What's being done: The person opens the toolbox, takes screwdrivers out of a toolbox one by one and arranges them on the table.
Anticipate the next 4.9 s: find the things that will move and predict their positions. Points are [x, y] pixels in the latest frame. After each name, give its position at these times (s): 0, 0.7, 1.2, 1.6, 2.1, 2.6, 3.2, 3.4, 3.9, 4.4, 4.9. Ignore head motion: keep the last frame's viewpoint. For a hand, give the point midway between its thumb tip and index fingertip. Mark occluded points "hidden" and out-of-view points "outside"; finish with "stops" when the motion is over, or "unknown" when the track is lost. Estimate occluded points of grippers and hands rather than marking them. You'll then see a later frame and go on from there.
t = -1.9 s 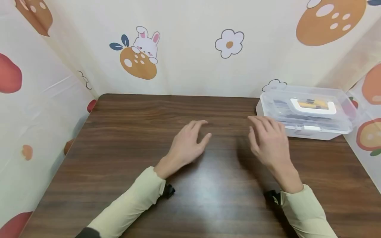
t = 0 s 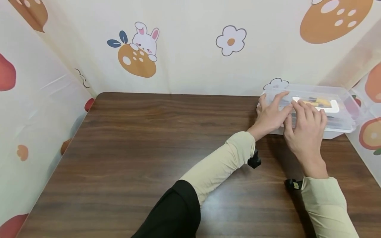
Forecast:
clear plastic toolbox with white handle: [310, 112] [310, 112] [309, 112] [307, 114] [293, 118] [271, 125] [247, 128] stops
left hand: [294, 97] [295, 99] [294, 100] [293, 101] [273, 106] [244, 116] [218, 121] stops
right hand: [293, 107] [294, 109] [294, 109] [292, 110] [273, 117] [258, 124] [286, 114] stops

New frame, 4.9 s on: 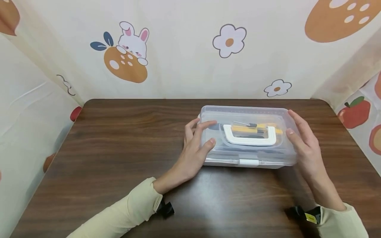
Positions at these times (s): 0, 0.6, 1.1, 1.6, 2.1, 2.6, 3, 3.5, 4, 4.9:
clear plastic toolbox with white handle: [248, 137] [232, 142] [215, 153] [212, 154] [212, 152] [212, 152] [212, 152] [212, 152] [212, 152] [216, 154]
left hand: [217, 131] [197, 138] [177, 149] [165, 157] [169, 161] [169, 160] [169, 160] [169, 160] [169, 160] [172, 160]
right hand: [291, 121] [274, 124] [262, 140] [256, 159] [272, 166] [245, 199] [229, 198] [226, 197] [218, 194] [216, 196]

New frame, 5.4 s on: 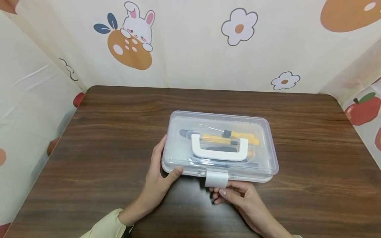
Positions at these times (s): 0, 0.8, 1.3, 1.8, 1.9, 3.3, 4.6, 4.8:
left hand: [175, 152] [175, 152] [174, 152] [174, 152] [174, 152] [174, 153] [167, 155] [168, 156]
right hand: [218, 192] [221, 189] [222, 189] [219, 193] [218, 193] [224, 193] [278, 157] [276, 158]

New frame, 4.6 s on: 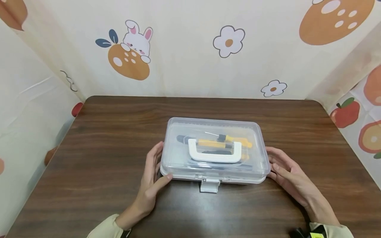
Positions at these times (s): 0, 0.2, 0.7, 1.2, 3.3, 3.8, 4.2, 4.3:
clear plastic toolbox with white handle: [214, 151] [214, 150] [215, 150] [215, 150] [216, 136] stops
left hand: [165, 159] [167, 160] [161, 168] [161, 152] [165, 110] [167, 106] stops
right hand: [269, 158] [267, 159] [266, 163] [267, 156] [255, 105] unknown

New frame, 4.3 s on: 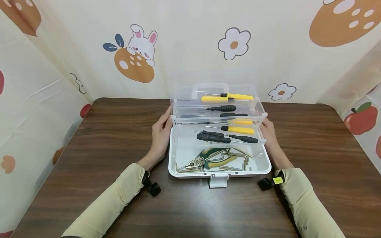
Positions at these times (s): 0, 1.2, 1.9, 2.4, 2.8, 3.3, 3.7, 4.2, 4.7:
clear plastic toolbox with white handle: [218, 138] [217, 137] [217, 137] [216, 146] [215, 153] stops
black-handled screwdriver: [241, 138] [241, 138] [241, 138] [241, 138] [241, 138] [241, 138] [241, 138] [241, 138] [237, 159]
left hand: [172, 110] [172, 117] [172, 126] [170, 134] [168, 141] [169, 143] [170, 144] [174, 145] [175, 145]
right hand: [253, 116] [256, 115] [254, 118] [256, 129] [257, 136] [257, 135] [267, 133] [238, 148] [241, 153]

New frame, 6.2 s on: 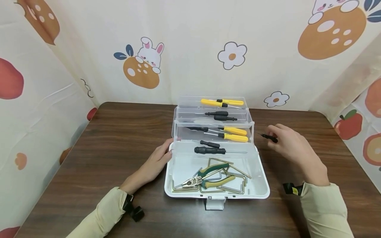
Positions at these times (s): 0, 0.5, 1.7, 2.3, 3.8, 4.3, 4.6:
black-handled screwdriver: [269, 138] [268, 144] hidden hidden [275, 146] hidden hidden
yellow-handled screwdriver: [232, 137] [232, 137] [232, 137] hidden [226, 138] [244, 137] [261, 140]
right hand: [270, 141] [270, 146] [239, 138] [221, 144] [225, 143] [244, 140] [261, 142]

